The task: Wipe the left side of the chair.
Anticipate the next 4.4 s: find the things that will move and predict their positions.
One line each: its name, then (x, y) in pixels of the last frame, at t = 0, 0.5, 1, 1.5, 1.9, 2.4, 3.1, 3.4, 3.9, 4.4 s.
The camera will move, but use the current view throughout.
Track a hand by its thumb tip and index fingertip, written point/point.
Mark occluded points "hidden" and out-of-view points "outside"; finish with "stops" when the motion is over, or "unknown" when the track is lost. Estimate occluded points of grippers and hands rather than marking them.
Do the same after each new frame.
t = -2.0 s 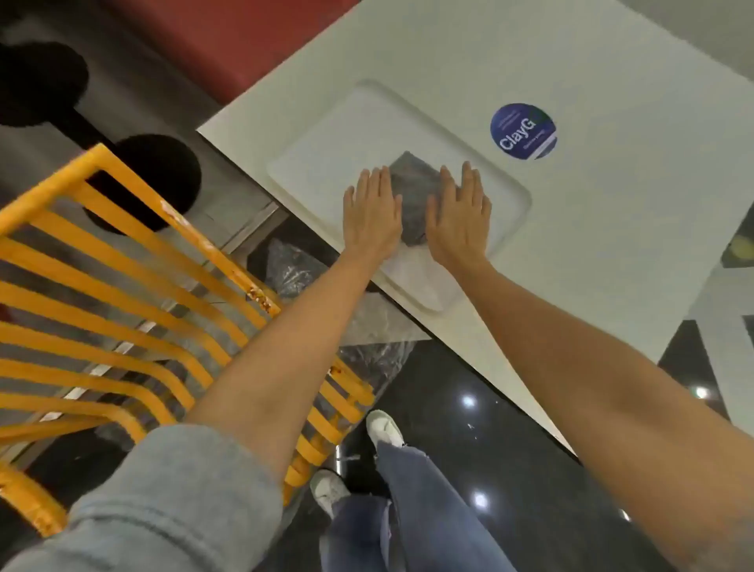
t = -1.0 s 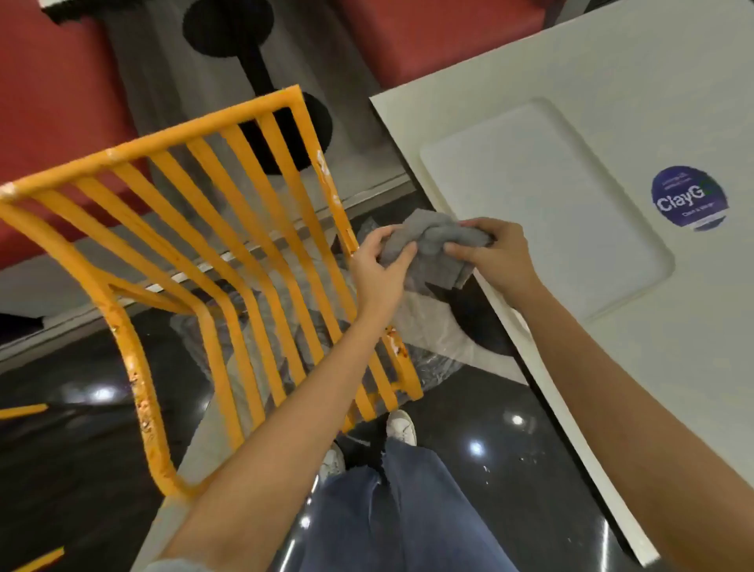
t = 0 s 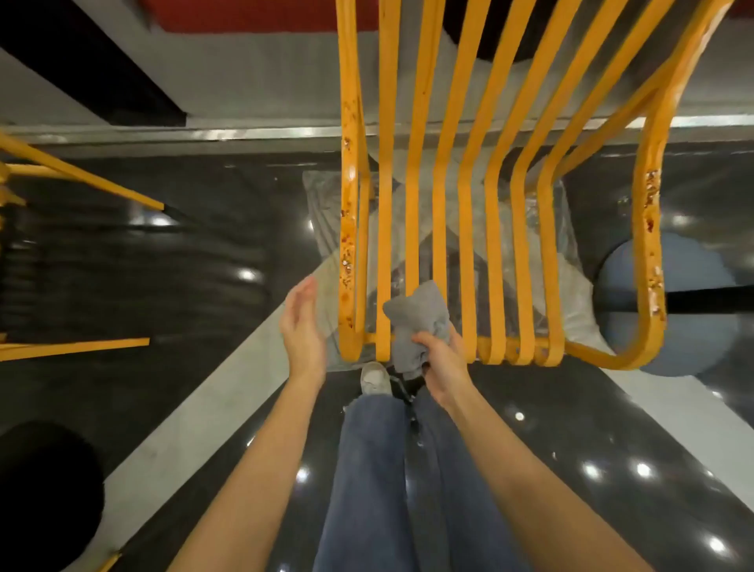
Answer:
gray rag: (416, 321) (344, 317) (356, 312) (350, 301) (351, 310) (346, 299) (356, 298) (353, 270) (356, 266) (358, 272)
left hand: (314, 292)/(319, 280) (302, 308)/(343, 305) (300, 313)/(343, 298) (304, 314)/(345, 298) (309, 315)/(342, 296) (343, 339)/(334, 304) (345, 330)/(336, 302) stops
right hand: (412, 338)/(416, 316) (337, 327)/(342, 308) (353, 319)/(356, 303) (347, 308)/(350, 285) (348, 319)/(352, 292) (342, 306)/(343, 280) (354, 308)/(355, 283) (352, 278)/(354, 257) (360, 278)/(357, 257) (361, 281)/(357, 261)

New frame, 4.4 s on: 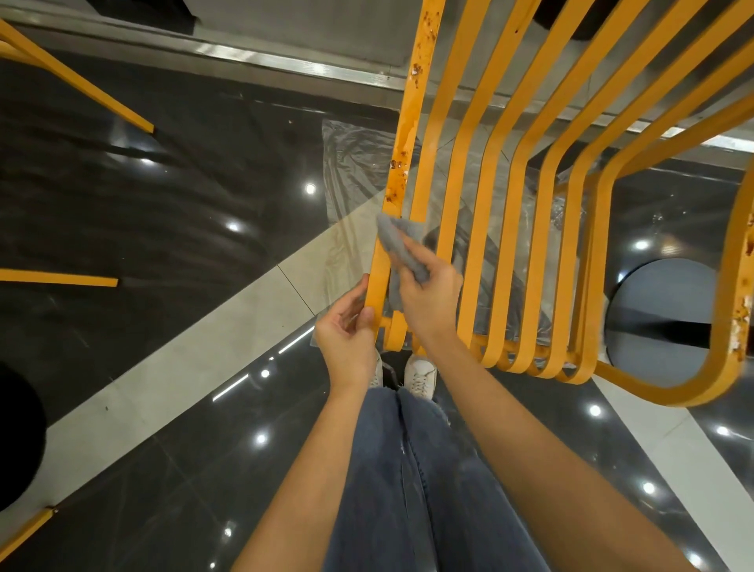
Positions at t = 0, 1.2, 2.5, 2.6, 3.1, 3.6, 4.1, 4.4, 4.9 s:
gray rag: (401, 243) (394, 219) (395, 233) (384, 243) (372, 313) (383, 277) (400, 189) (411, 187) (411, 212)
left hand: (370, 311)/(363, 278) (372, 308)/(364, 279) (376, 317)/(362, 299) (377, 322)/(361, 304) (377, 333)/(363, 315) (375, 323)/(361, 304) (392, 263)/(368, 234) stops
right hand: (401, 255)/(400, 229) (391, 230)/(393, 201) (388, 226)/(388, 205) (372, 236)/(371, 222) (367, 316)/(357, 303) (383, 282)/(366, 269) (392, 186)/(389, 169) (405, 180)/(402, 160) (403, 195)/(397, 182)

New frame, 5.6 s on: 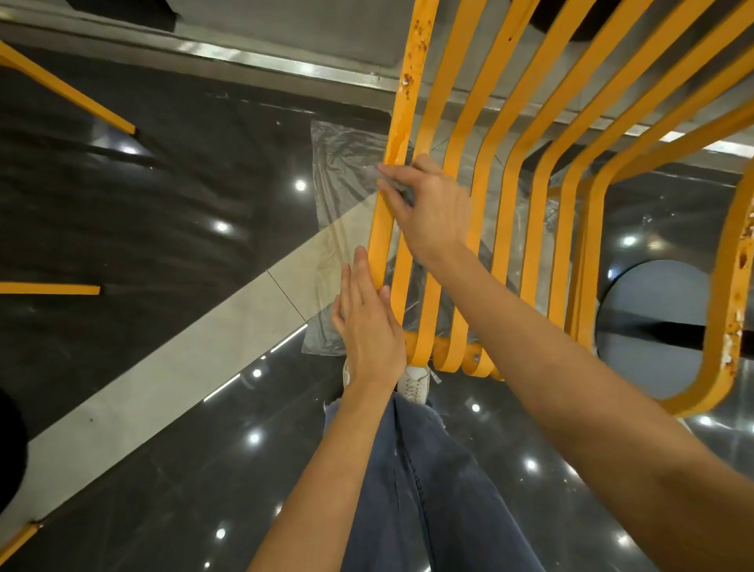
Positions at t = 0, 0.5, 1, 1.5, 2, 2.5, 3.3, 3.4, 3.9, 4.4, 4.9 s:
gray rag: (397, 189) (398, 205) (408, 222) (416, 214) (421, 233) (409, 187) (410, 143) (401, 187) (423, 171) (399, 177) (408, 147)
left hand: (380, 285)/(360, 250) (382, 286)/(359, 250) (381, 286)/(360, 250) (381, 285)/(360, 251) (377, 264)/(363, 229) (366, 257)/(364, 210) (369, 260)/(362, 210) (369, 260)/(362, 210) (358, 256)/(355, 211) (396, 189)/(377, 157) (413, 131)/(395, 117)
right hand: (383, 175)/(383, 164) (384, 194)/(379, 183) (390, 209)/(382, 196) (396, 198)/(388, 188) (439, 220)/(423, 225) (413, 185)/(396, 184) (404, 152)/(402, 149) (396, 194)/(390, 197) (433, 172)/(423, 166) (410, 216)/(417, 185) (361, 270)/(391, 236)

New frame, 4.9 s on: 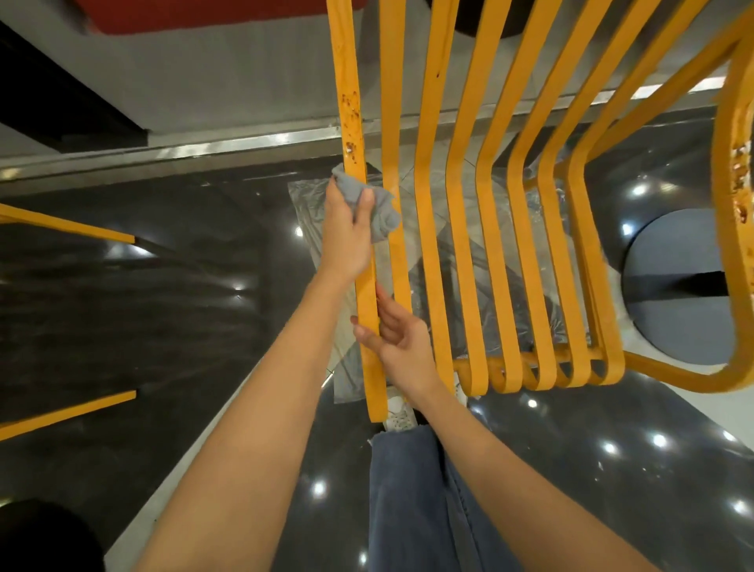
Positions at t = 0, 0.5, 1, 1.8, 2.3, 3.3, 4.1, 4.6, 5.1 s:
gray rag: (369, 204) (367, 198) (364, 197) (360, 164) (359, 127) (357, 177) (372, 292) (369, 291) (370, 319)
left hand: (367, 191)/(349, 179) (365, 190)/(344, 172) (363, 188)/(346, 168) (357, 148)/(354, 143) (350, 108)/(352, 118) (358, 165)/(360, 166) (366, 273)/(366, 275) (367, 278)/(374, 285) (366, 309)/(375, 309)
right hand: (356, 332)/(377, 288) (356, 328)/(380, 275) (364, 312)/(379, 267) (363, 252)/(368, 221) (360, 252)/(368, 224) (360, 252)/(366, 230) (356, 182)/(365, 183) stops

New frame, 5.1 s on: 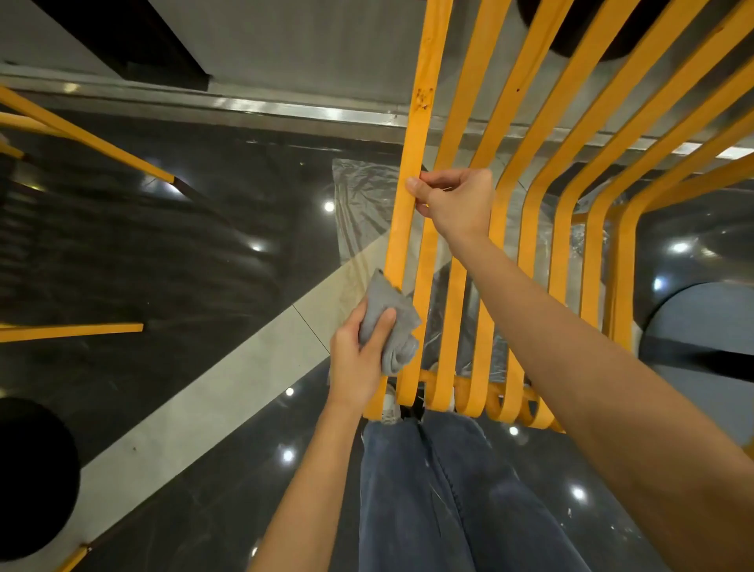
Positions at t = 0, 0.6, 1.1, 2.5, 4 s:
gray rag: (390, 321) (395, 283) (396, 238) (411, 140) (441, 14)
left hand: (389, 310)/(397, 311) (395, 271)/(401, 276) (404, 236)/(408, 242) (392, 271)/(381, 244) (411, 187)/(397, 154)
right hand: (410, 180)/(420, 184) (409, 179)/(418, 183) (419, 207)/(424, 191) (395, 146)/(425, 129) (438, 20)/(440, 35)

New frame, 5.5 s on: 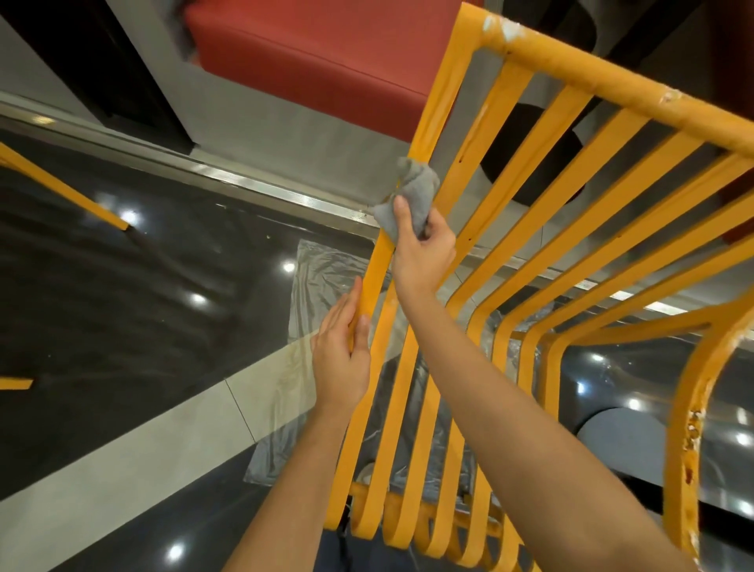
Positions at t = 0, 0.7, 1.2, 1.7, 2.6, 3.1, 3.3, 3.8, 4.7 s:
gray rag: (408, 197) (436, 141) (398, 220) (378, 265) (345, 314) (343, 322) (320, 387) (330, 367) (402, 240)
left hand: (363, 310)/(356, 278) (364, 309)/(357, 277) (367, 312)/(352, 283) (332, 377)/(333, 331) (333, 420)/(294, 401) (332, 421)/(299, 397) (325, 432)/(294, 402) (325, 431)/(301, 388) (358, 316)/(360, 292)
right hand: (400, 198)/(401, 228) (424, 149)/(423, 152) (386, 227)/(388, 232) (372, 275)/(376, 288) (326, 318)/(339, 311) (342, 349)/(323, 328) (335, 408)/(313, 385) (335, 392)/(312, 370) (397, 265)/(411, 238)

